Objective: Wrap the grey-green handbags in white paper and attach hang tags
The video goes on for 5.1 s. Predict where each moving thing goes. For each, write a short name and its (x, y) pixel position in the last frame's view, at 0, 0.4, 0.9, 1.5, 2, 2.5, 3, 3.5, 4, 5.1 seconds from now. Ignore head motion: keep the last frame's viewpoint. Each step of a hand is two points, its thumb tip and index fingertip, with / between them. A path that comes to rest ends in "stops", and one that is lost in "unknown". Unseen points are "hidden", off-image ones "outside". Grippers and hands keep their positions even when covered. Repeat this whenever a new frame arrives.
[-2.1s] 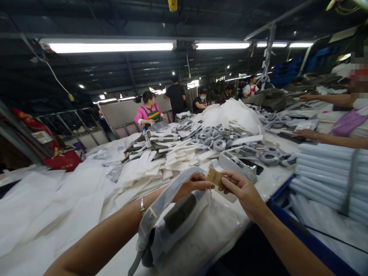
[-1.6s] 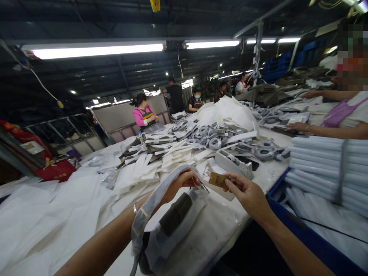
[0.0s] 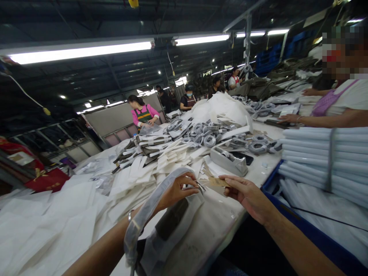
grey-green handbag wrapped in white paper: (168, 228) (168, 224) (169, 225) (171, 225) (172, 224) (171, 222) (171, 222) (168, 230) (163, 240) (162, 240)
brown hang tag with string: (217, 182) (218, 180) (212, 186) (203, 186) (202, 191) (199, 185) (203, 189) (204, 201) (189, 211) (195, 211)
left hand: (202, 191)/(200, 189) (195, 183)/(197, 188) (198, 187)/(200, 179) (197, 177)/(201, 170) (194, 172)/(197, 173) (194, 171)/(200, 173) (196, 173)/(200, 175) (188, 176)/(193, 182) (187, 186)/(195, 192) (183, 192)/(181, 192)
right hand: (225, 178)/(221, 178) (224, 180)/(222, 184) (220, 185)/(220, 187) (205, 194)/(206, 192) (203, 206)/(208, 186) (200, 201)/(208, 179) (198, 189)/(197, 174) (201, 204)/(195, 204) (188, 236)/(183, 200) (198, 209)/(199, 209)

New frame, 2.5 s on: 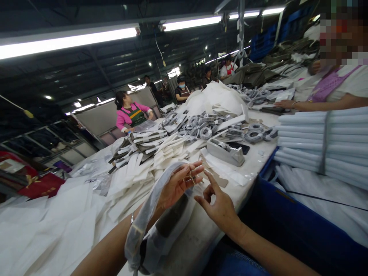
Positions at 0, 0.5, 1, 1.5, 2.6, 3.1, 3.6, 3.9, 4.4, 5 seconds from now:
grey-green handbag wrapped in white paper: (167, 221) (167, 221) (165, 228) (159, 240) (158, 240) (158, 236) (160, 235) (161, 234) (164, 232) (164, 231)
brown hang tag with string: (194, 180) (199, 183) (201, 195) (186, 207) (192, 205) (199, 211) (204, 208) (204, 206) (204, 206) (201, 211)
left hand: (189, 166)/(195, 167) (191, 168)/(196, 170) (183, 172)/(188, 177) (181, 183)/(190, 188) (178, 189)/(176, 189) (178, 188)/(177, 193) unknown
right hand: (197, 195)/(205, 172) (195, 183)/(193, 169) (198, 198)/(193, 198) (186, 231)/(180, 195) (196, 203)/(197, 203) (200, 206)/(196, 190) (203, 202)/(197, 192) (204, 199)/(198, 192) (203, 201)/(197, 196) (202, 205)/(201, 208)

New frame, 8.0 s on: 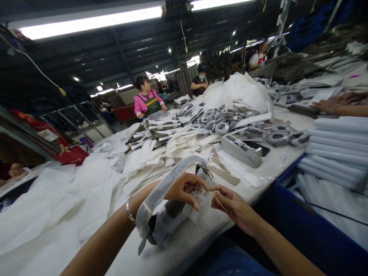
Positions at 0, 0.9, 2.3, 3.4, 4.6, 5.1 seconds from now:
grey-green handbag wrapped in white paper: (173, 212) (173, 209) (155, 217) (155, 217) (176, 202) (178, 201)
brown hang tag with string: (220, 203) (202, 195) (145, 236) (119, 250) hidden hidden
left hand: (202, 212)/(208, 191) (197, 173)/(200, 170) (119, 219)/(114, 210) (121, 252)/(102, 241) (99, 236)/(111, 221) unknown
right hand: (217, 193)/(211, 191) (197, 194)/(193, 183) (150, 239)/(140, 246) (126, 242)/(120, 219) (172, 223)/(164, 223) (229, 129)/(221, 129)

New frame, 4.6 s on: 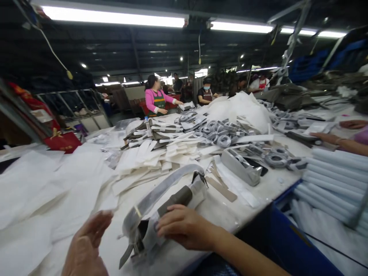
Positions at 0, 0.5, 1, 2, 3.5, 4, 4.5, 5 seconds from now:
grey-green handbag wrapped in white paper: (170, 211) (170, 210) (167, 214) (150, 237) (175, 217) (172, 222) (167, 231) (170, 225)
coiled paper-wrapped strap: (224, 141) (224, 140) (208, 155) (139, 215) hidden hidden hidden hidden
beige paper strip: (222, 189) (222, 189) (222, 189) (222, 189) (215, 181) (218, 180) (182, 192) (184, 198)
right hand: (169, 236)/(159, 235) (232, 143)/(224, 142) (209, 162)/(211, 162) (153, 206)/(147, 190) (220, 186)/(220, 188) (224, 178)/(220, 176) (190, 199)/(189, 204) (177, 193)/(175, 198)

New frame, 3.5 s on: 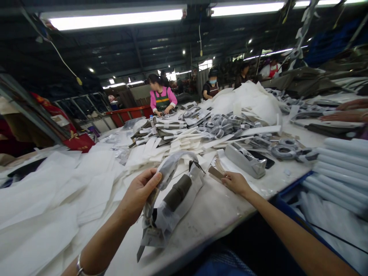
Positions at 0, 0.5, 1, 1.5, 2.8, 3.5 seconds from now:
grey-green handbag wrapped in white paper: (174, 203) (172, 207) (167, 214) (170, 210) (163, 216) (168, 209)
beige paper strip: (217, 174) (220, 173) (181, 183) (183, 188) (170, 188) (166, 183)
left hand: (162, 173)/(162, 178) (161, 172)/(163, 178) (164, 174)/(166, 178) (160, 177)/(163, 172) (166, 180)/(167, 180) (163, 188)/(168, 178)
right hand: (223, 179)/(222, 180) (226, 170)/(222, 169) (189, 188)/(188, 193) (176, 183)/(176, 187) (178, 176)/(171, 181) (173, 183)/(170, 177)

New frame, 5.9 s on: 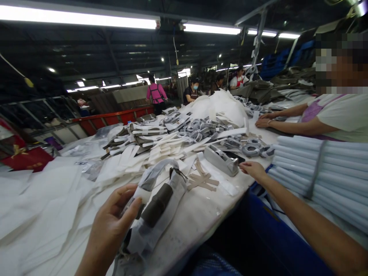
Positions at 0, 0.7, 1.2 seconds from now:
grey-green handbag wrapped in white paper: (154, 215) (143, 232) (144, 230)
beige paper strip: (141, 195) (146, 195) (149, 196)
left hand: (144, 196)/(136, 188) (147, 199)/(144, 189) (146, 199)/(143, 189)
right hand: (238, 165)/(241, 168) (153, 196)/(161, 176) (157, 192)/(173, 159)

